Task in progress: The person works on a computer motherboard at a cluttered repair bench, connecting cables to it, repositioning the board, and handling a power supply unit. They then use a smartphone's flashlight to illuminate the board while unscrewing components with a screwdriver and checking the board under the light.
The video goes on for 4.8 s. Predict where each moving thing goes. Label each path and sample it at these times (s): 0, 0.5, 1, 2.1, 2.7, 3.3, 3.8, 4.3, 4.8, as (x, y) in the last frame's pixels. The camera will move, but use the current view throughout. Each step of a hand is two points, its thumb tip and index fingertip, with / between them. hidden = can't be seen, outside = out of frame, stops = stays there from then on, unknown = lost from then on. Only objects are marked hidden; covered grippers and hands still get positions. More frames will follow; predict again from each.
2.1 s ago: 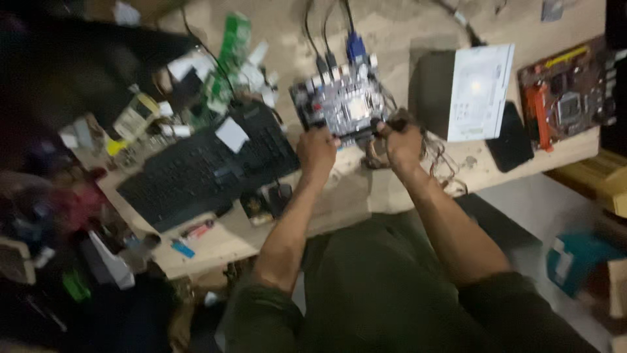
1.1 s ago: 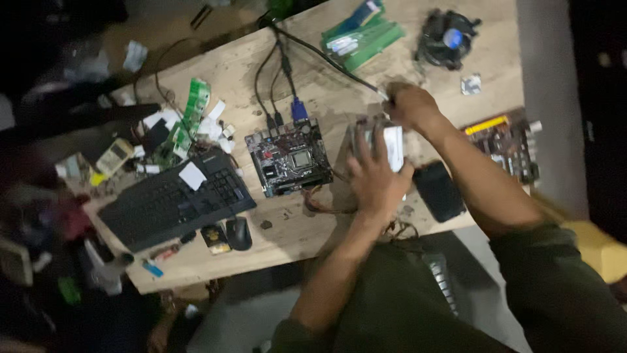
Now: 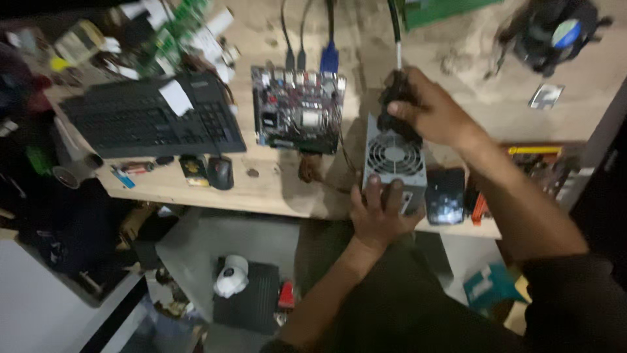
grey metal power supply unit: (395, 165) (398, 168) (406, 158) hidden (349, 180) stops
black power cord with plug: (397, 103) (391, 111) (398, 99) hidden hidden (354, 113) stops
black CPU cooler fan with blue label: (556, 31) (556, 31) (556, 31) (556, 31) (556, 31) (552, 22) (317, 199) (317, 215) (259, 188)
left hand: (423, 199)/(417, 185) (424, 205)/(409, 186) (427, 182)/(408, 161) (146, 206)/(150, 193) (119, 170)/(127, 177) (202, 189)/(202, 193) (288, 231)/(298, 201) (168, 197)/(172, 192) (268, 230)/(281, 222)
right hand: (390, 106)/(389, 79) (385, 101)/(385, 96) (381, 97)/(377, 88) unknown

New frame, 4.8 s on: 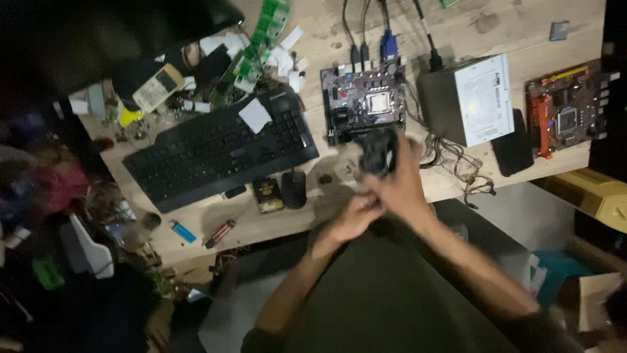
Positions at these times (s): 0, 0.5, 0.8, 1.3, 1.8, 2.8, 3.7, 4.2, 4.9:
black CPU cooler fan with blue label: (378, 153) (403, 4) (432, 12) (436, 21) stops
left hand: (387, 203)/(390, 198) (395, 67)/(394, 55) (402, 62)/(406, 54) (396, 94)/(391, 74) (380, 107)/(379, 95) (383, 98)/(386, 83) (277, 218)/(274, 216) (382, 230)/(381, 221) (525, 191)/(555, 160)
right hand: (360, 175)/(396, 125) outside outside (401, 87)/(396, 77) (400, 87)/(399, 80) (396, 79)/(410, 71) (396, 50)/(387, 46) (405, 66)/(430, 42) (397, 78)/(408, 61)

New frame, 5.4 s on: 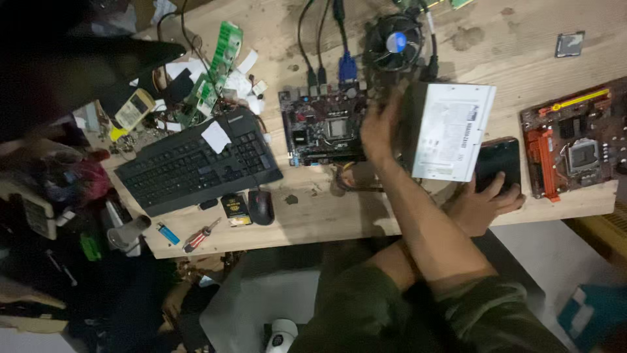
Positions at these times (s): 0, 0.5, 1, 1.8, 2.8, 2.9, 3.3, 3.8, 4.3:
black smartphone: (498, 167) (491, 176) (321, 209) (324, 121) (320, 121) (317, 121) (313, 123) (314, 123) (304, 123)
left hand: (490, 224)/(520, 181) (467, 244)/(499, 199) (328, 257)/(321, 194) (306, 169)/(282, 95) (302, 166)/(278, 99) (301, 167)/(276, 99) (298, 170)/(273, 101) (297, 168)/(273, 100) (290, 169)/(264, 103)
right hand: (372, 81)/(403, 58) (373, 78)/(399, 48) (377, 83)/(384, 68) (355, 103)/(368, 92) (357, 95)/(368, 90) (362, 93)/(370, 92) (363, 95)/(368, 94) (360, 100)/(364, 95) (361, 99)/(361, 94)

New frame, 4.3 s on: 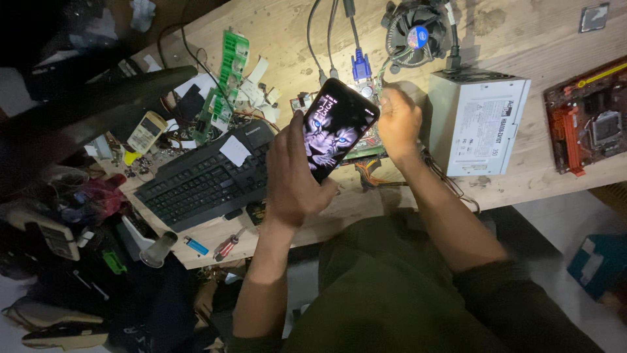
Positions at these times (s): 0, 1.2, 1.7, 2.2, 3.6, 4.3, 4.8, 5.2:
black smartphone: (336, 128) (321, 170) (288, 246) (261, 291) (259, 264) (279, 197) (290, 177) (300, 154)
red and white striped screwdriver: (226, 247) (226, 247) (226, 247) (226, 247) (374, 215) (344, 208) (345, 202) (342, 199)
left hand: (325, 174)/(295, 113) (324, 211)/(283, 158) (317, 271)/(260, 250) (300, 299)/(237, 308) (285, 285)/(232, 254) (289, 227)/(250, 193) (292, 204)/(259, 172) (289, 191)/(267, 147)
right hand: (382, 91)/(382, 86) (393, 128)/(388, 110) (461, 208)/(452, 198) (433, 195)/(428, 185) (357, 224)/(357, 227) (323, 196)/(325, 183) (329, 182)/(335, 173) (328, 181)/(333, 172)

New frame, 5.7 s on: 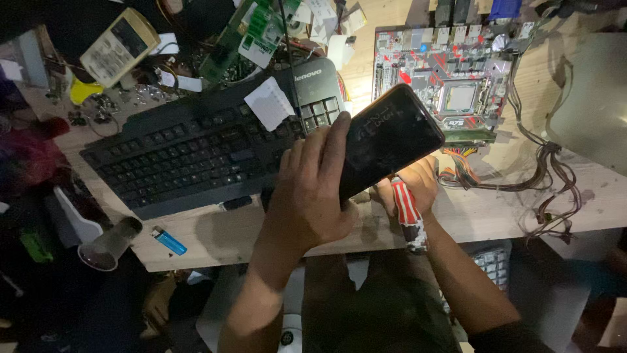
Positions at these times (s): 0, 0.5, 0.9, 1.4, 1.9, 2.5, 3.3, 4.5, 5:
black smartphone: (387, 139) (383, 148) (368, 151) (360, 154) (361, 157) (357, 162) (338, 172) (344, 169) (340, 175)
red and white striped screwdriver: (407, 208) (408, 209) (406, 207) (402, 202) (401, 199) (401, 198) (396, 197) (409, 194) (404, 194)
left hand: (344, 200)/(342, 114) (341, 201)/(338, 124) (349, 205)/(329, 128) (350, 207)/(323, 133) (350, 213)/(324, 138) (347, 215)/(320, 142) (334, 217)/(307, 146) (336, 218)/(306, 152) (338, 219)/(311, 152)
right hand: (378, 176)/(391, 165) (381, 177)/(394, 168) (377, 177)/(391, 167) (371, 170)/(388, 161) (372, 169)/(386, 157) (372, 167)/(384, 157) (371, 165)/(386, 158) (381, 163)/(395, 154) (379, 162)/(393, 153)

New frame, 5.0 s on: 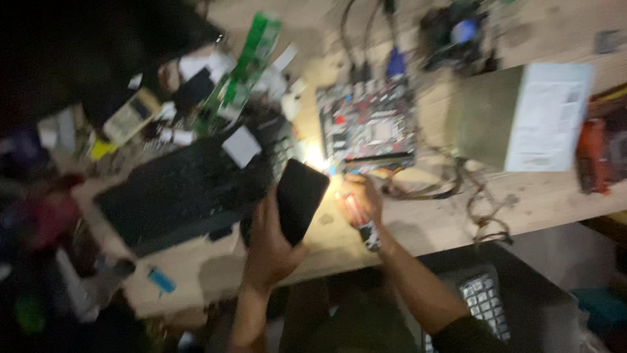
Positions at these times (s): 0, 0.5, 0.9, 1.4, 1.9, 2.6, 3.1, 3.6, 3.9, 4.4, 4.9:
grey metal power supply unit: (524, 118) (524, 118) (524, 118) (524, 118) (524, 118) (504, 126) (510, 131) (515, 144) (523, 144) (510, 150) (512, 124)
black power cord with plug: (492, 61) (492, 61) (492, 61) (492, 61) (492, 61) (492, 61) (492, 61) (499, 63) (515, 90) (497, 108) (504, 91)
black smartphone: (299, 200) (301, 197) (300, 199) (303, 198) (300, 207) (300, 198) (311, 183) (303, 192) (308, 198) (400, 223) (305, 208)
red and white striped screwdriver: (358, 215) (359, 212) (358, 211) (359, 207) (357, 237) (378, 194) stops
left hand: (301, 238)/(273, 183) (300, 235)/(274, 179) (299, 238)/(273, 180) (302, 240)/(272, 184) (301, 250)/(270, 190) (320, 245)/(265, 190) (324, 231)/(276, 176) (324, 240)/(273, 179) (335, 245)/(281, 180) (418, 273)/(359, 188) (336, 256)/(267, 194)
right hand: (337, 193)/(345, 183) (336, 191)/(345, 182) (338, 187)/(345, 180) (338, 185)/(342, 177) (367, 229)/(370, 224) (501, 78)/(501, 79) (501, 81)/(503, 79) (496, 70)/(483, 65) (533, 92)/(525, 87) (553, 95)/(533, 78) (388, 237)/(388, 213)

